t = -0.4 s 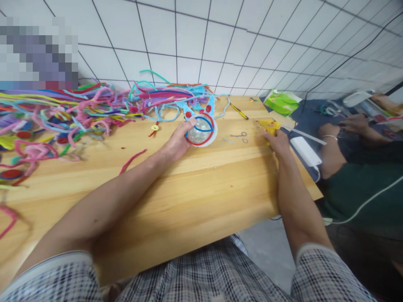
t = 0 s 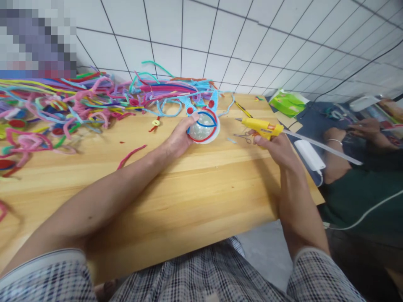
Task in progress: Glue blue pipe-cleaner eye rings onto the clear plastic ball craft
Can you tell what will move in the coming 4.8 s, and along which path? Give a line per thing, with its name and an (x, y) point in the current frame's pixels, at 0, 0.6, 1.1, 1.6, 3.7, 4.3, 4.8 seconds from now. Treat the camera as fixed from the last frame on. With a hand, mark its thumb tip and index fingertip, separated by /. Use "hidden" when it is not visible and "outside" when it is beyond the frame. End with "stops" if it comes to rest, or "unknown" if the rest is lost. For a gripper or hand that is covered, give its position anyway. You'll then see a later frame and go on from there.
yellow hot glue gun: (264, 128) (248, 139) (247, 139) (248, 139) (248, 138) (278, 123) (274, 129)
left hand: (197, 107)/(203, 112) (201, 112)/(205, 117) (202, 113)/(205, 118) (200, 111)/(205, 115) (200, 110)/(207, 118) (203, 115)/(205, 120) (204, 118)/(204, 121)
right hand: (252, 137)/(250, 134) (236, 148)/(239, 149) (235, 149)/(238, 151) (235, 148)/(239, 151) (236, 147)/(238, 148) (266, 128)/(268, 130) (268, 145)/(274, 150)

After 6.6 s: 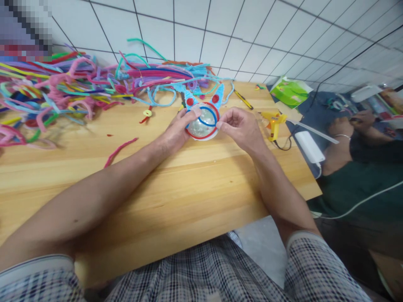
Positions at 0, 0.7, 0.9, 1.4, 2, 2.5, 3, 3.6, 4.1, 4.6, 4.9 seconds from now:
clear plastic ball craft with blue ears and eye rings: (202, 122) (202, 121) (202, 121) (202, 117) (201, 114) (202, 114) (202, 114) (202, 112) (203, 113) (204, 110) (204, 109)
left hand: (203, 110)/(203, 111) (203, 108)/(202, 109) (204, 108)/(202, 109) (202, 111)/(195, 105) (209, 115)/(192, 103) (210, 116)/(193, 104) (211, 117)/(193, 103) (214, 122)/(191, 98) (217, 121)/(193, 100) (218, 120)/(187, 88) (218, 119)/(188, 87)
right hand: (209, 124)/(221, 125) (209, 123)/(220, 125) (209, 125)/(220, 125) (212, 122)/(222, 122) (215, 124)/(222, 121) (214, 125)/(224, 120) (215, 125)/(224, 121) stops

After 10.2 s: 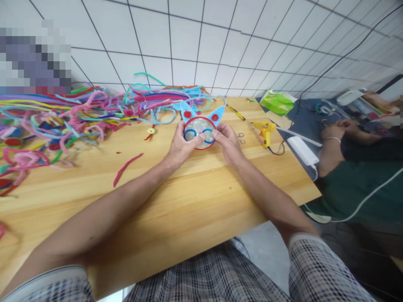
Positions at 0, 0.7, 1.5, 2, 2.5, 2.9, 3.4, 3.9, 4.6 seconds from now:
left hand: (205, 134)/(192, 123) (207, 136)/(193, 125) (208, 139)/(195, 126) (197, 127)/(191, 123) (200, 132)/(191, 124) (199, 130)/(190, 127) (204, 133)/(193, 125) stops
right hand: (211, 130)/(214, 127) (207, 139)/(207, 126) (209, 141)/(202, 129) (210, 139)/(204, 128) (211, 141)/(205, 130) (211, 141)/(205, 130) (211, 142)/(205, 131) stops

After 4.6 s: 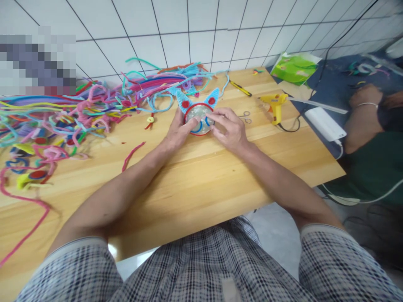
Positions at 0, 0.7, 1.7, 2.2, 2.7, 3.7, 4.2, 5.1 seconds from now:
yellow hot glue gun: (276, 102) (276, 102) (276, 102) (276, 102) (274, 101) (236, 122) (233, 124) (233, 125)
right hand: (211, 125)/(203, 116) (207, 125)/(202, 115) (205, 125)/(200, 115) (256, 116)/(259, 118) (265, 111)/(271, 110) (230, 132)/(232, 133) stops

